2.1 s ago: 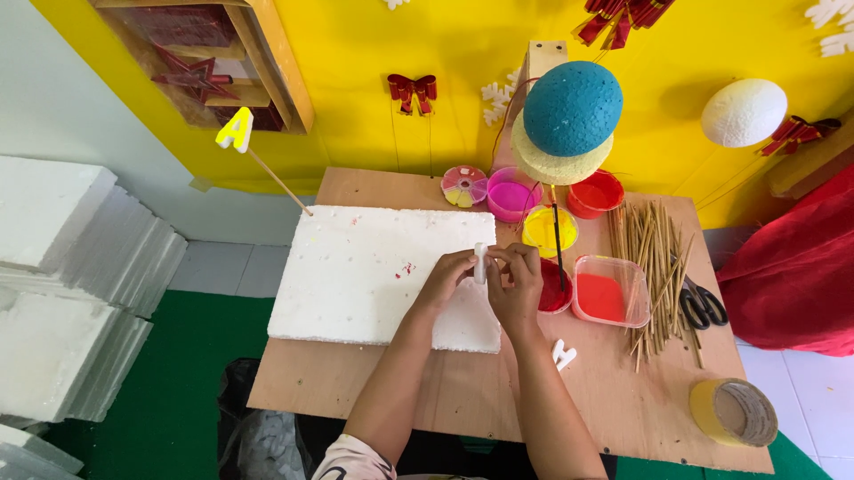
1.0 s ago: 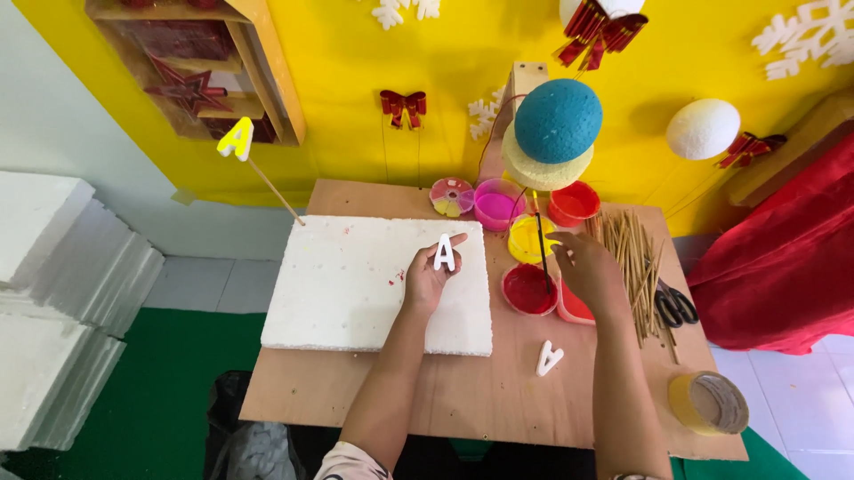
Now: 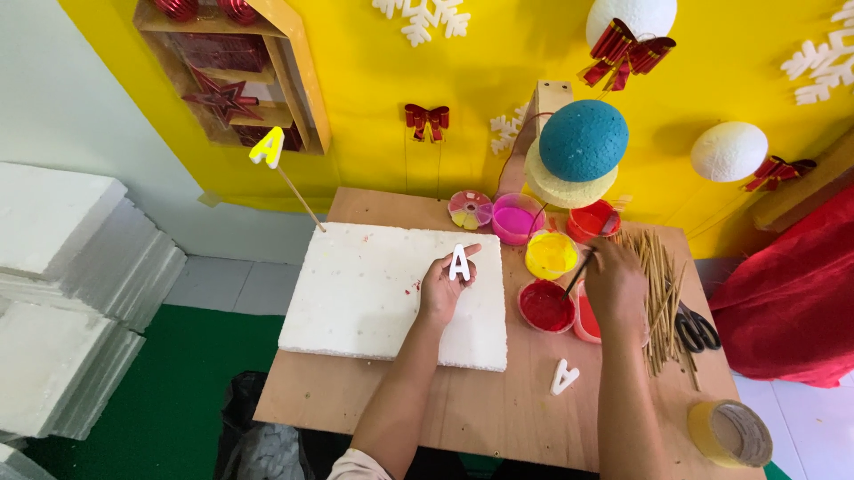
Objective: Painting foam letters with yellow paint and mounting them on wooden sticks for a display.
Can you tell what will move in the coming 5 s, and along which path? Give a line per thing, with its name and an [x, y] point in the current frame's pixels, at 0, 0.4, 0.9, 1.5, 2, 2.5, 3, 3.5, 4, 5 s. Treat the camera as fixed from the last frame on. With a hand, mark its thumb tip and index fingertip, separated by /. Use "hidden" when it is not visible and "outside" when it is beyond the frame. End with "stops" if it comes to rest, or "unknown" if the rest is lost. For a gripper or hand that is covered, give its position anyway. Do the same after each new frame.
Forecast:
foam letter A: [459, 263] [458, 264] [468, 269] [486, 277] [489, 281] stops
black-handled paintbrush: [592, 251] [671, 318] [562, 297] [572, 295] stops
left hand: [449, 257]/[475, 244] [447, 257]/[476, 249] [458, 261]/[480, 257] [480, 267]/[496, 263] stops
right hand: [589, 251]/[584, 244] [687, 331]/[670, 315] [579, 305]/[577, 298] [586, 294]/[589, 297] [588, 298]/[590, 300] [587, 299]/[588, 298] [589, 300]/[592, 300] stops

